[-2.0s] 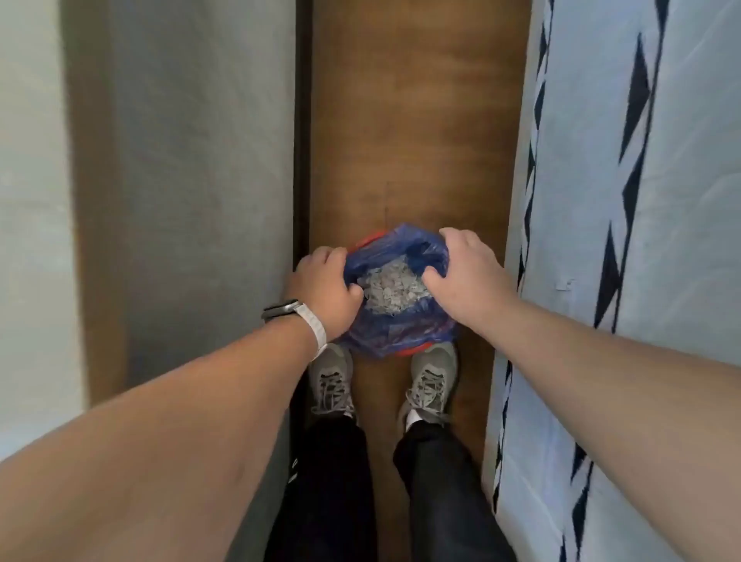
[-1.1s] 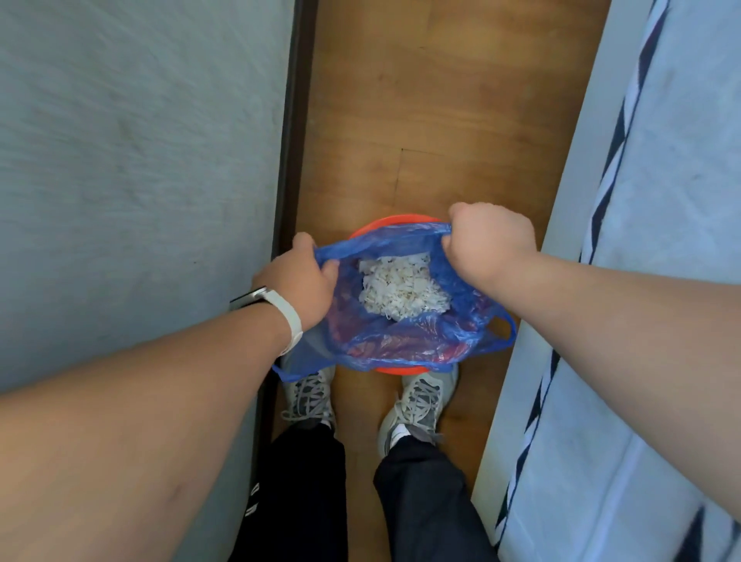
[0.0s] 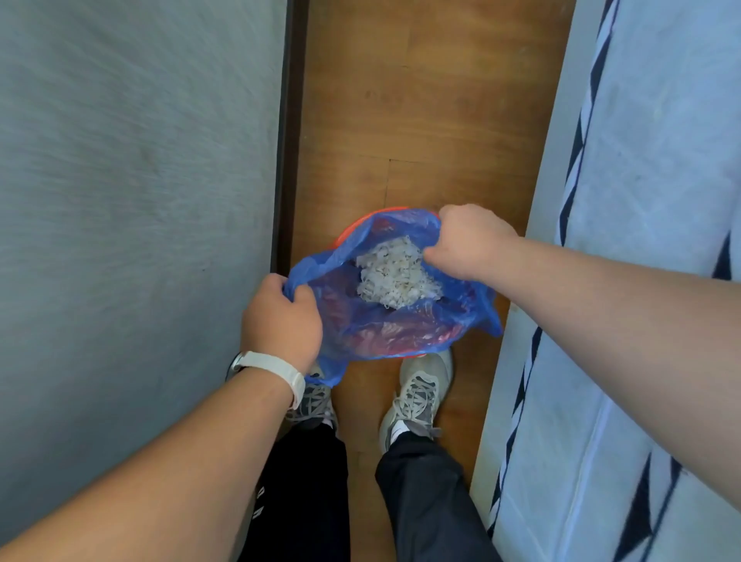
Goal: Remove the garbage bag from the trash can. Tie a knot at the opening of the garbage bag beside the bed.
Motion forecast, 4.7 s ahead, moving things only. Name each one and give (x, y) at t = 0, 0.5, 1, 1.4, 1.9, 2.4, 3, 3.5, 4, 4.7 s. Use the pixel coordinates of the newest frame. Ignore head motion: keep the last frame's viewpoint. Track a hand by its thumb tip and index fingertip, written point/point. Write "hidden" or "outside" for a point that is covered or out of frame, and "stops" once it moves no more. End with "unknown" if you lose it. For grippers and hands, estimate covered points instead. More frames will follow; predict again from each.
blue plastic garbage bag: (393, 287) (400, 288) (403, 299) (416, 328) hidden hidden hidden hidden hidden hidden
left hand: (293, 282)/(297, 297) (315, 264)/(302, 310) (324, 312)/(330, 315) (311, 341)/(319, 348) unknown
right hand: (429, 245)/(445, 239) (449, 250)/(456, 236) (477, 312)/(480, 306) (491, 307)/(498, 317) unknown

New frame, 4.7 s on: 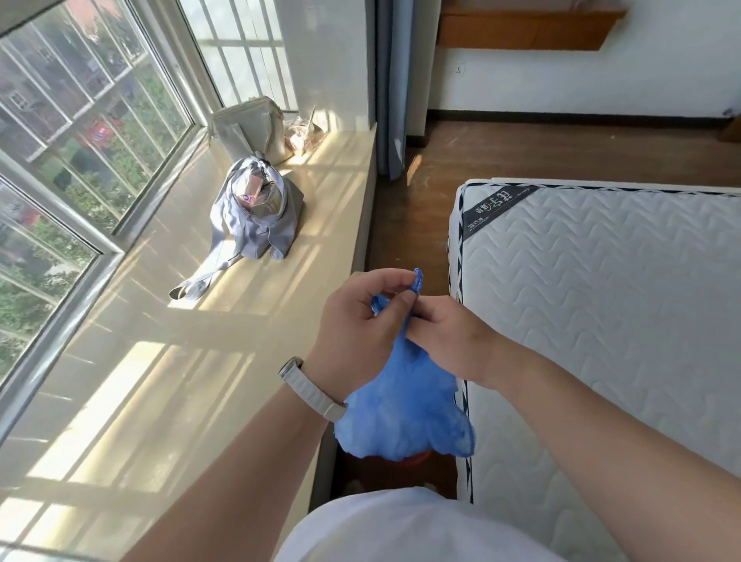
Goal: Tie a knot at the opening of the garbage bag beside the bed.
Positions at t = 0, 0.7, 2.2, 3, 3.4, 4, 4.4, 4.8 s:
blue plastic garbage bag: (402, 394) (399, 411) (406, 383) (403, 382) (409, 378) (385, 366) (396, 370) (393, 364)
left hand: (404, 294)/(417, 278) (398, 322)/(399, 324) (396, 334)/(394, 328) (385, 328)/(394, 303) (383, 328)/(393, 326) (376, 336)/(399, 334) (391, 334)/(405, 321) (383, 331)/(391, 322)
right hand: (402, 317)/(391, 332) (400, 323)/(405, 356) (417, 284)/(410, 298) (396, 316)/(387, 321) (409, 313)/(403, 305) (408, 344)/(398, 340) (416, 325)/(413, 333) (426, 318)/(422, 324)

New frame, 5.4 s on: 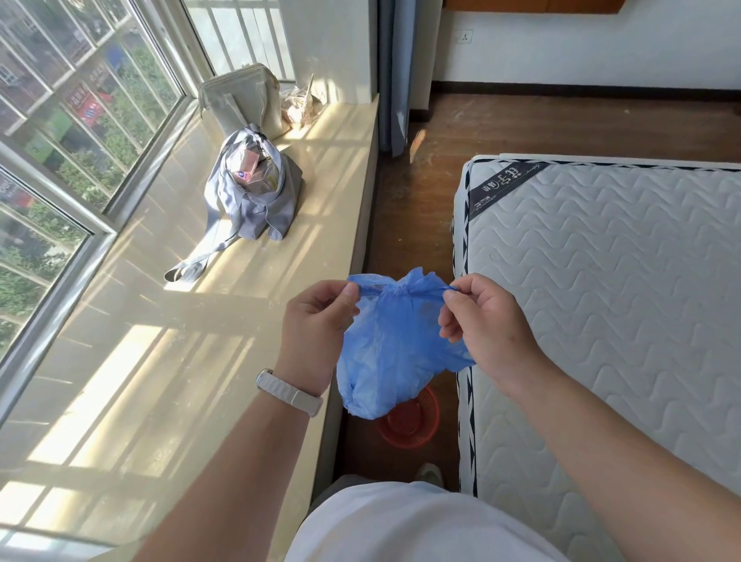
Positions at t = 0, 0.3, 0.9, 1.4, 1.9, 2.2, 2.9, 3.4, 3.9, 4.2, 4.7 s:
blue plastic garbage bag: (396, 342) (397, 335) (384, 333) (398, 343) (388, 359) (381, 361) (373, 263) (400, 208) (374, 213) (355, 194) (324, 184)
left hand: (352, 287)/(363, 296) (320, 279)/(330, 287) (295, 293)/(304, 298) (365, 290)/(376, 297) (388, 293)/(391, 294) (378, 284)/(388, 278) (365, 216)/(375, 200) (406, 139)/(417, 127) (393, 145)/(402, 129) (359, 121)/(368, 103) (324, 110)/(331, 95)
right hand: (450, 294)/(443, 300) (468, 293)/(458, 301) (504, 312)/(496, 316) (437, 294)/(436, 299) (406, 295)/(400, 296) (396, 286)/(387, 285) (383, 232)/(374, 216) (402, 221)/(431, 171) (396, 208)/(403, 197) (378, 191)/(386, 178) (353, 179)/(356, 167)

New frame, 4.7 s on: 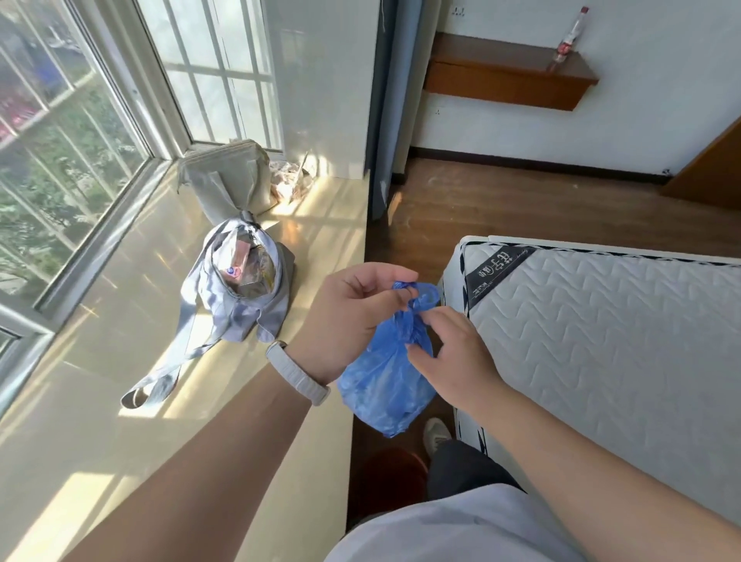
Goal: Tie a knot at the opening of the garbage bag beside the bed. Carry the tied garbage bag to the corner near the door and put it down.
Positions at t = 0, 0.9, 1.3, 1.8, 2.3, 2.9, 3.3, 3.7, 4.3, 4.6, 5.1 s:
blue plastic garbage bag: (389, 369) (439, 192) (460, 154) (491, 115) (476, 89) (468, 47) (502, 35) (533, 18) (554, 19) (576, 12) (622, 40)
left hand: (403, 294)/(414, 279) (449, 148)/(458, 136) (472, 109)/(474, 104) (501, 67)/(508, 56) (488, 43)/(492, 38) (489, 8)/(494, 3) outside outside outside outside (657, 18)/(664, 14)
right hand: (411, 345)/(413, 328) (433, 200)/(432, 194) (450, 164)/(448, 159) (490, 117)/(484, 116) (480, 99)/(478, 92) (478, 56)/(478, 54) (508, 48)/(509, 46) (538, 32)/(537, 30) (562, 34)/(563, 32) (585, 27)/(588, 25) (626, 55)/(633, 53)

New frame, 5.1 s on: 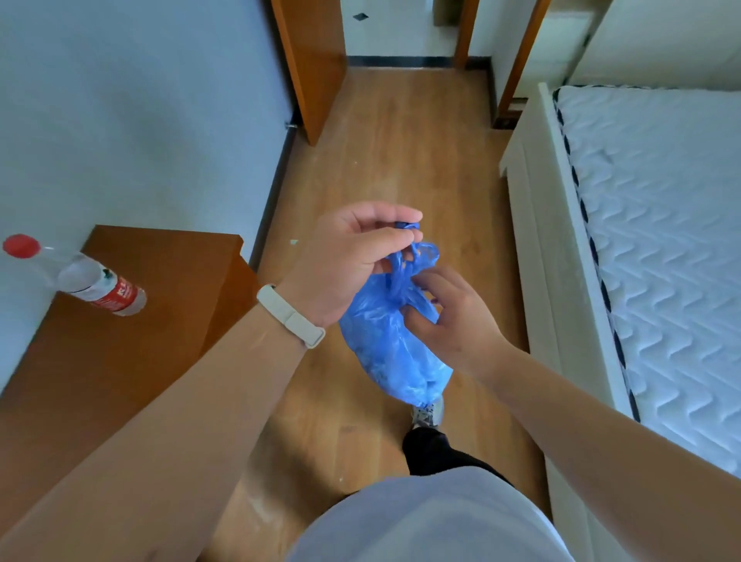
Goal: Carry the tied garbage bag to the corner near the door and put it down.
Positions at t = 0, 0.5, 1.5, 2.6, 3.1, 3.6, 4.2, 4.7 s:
blue plastic garbage bag: (393, 330) (461, 163) (315, 5) outside outside outside outside outside
left hand: (411, 238)/(421, 220) (491, 84)/(502, 65) outside outside outside outside outside outside
right hand: (409, 308)/(405, 286) (470, 162)/(466, 150) (340, 13)/(339, 3) outside outside outside outside outside

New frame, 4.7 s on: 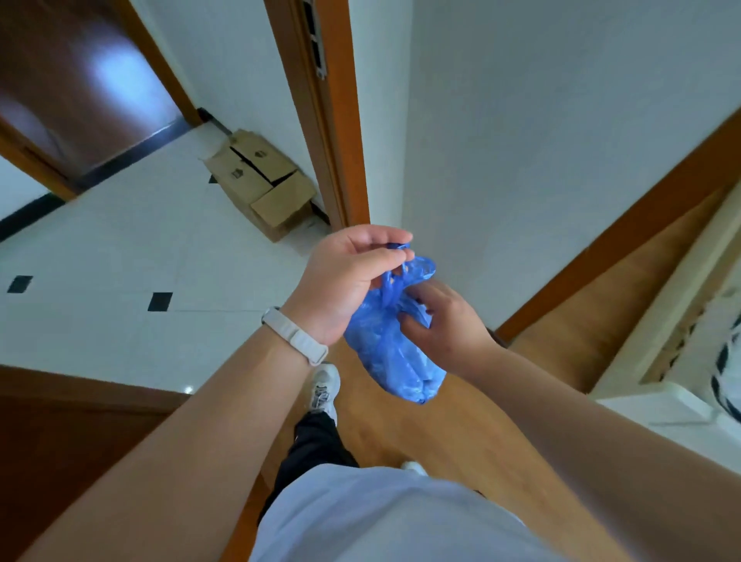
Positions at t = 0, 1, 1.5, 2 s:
blue plastic garbage bag: (391, 334) (409, 225) (415, 272) (416, 275)
left hand: (406, 258)/(415, 241) (425, 196)/(432, 187) (424, 258)/(428, 252) (415, 268)/(420, 263)
right hand: (405, 315)/(399, 298) (417, 233)/(418, 228) (420, 279)/(424, 274) (423, 286)/(429, 282)

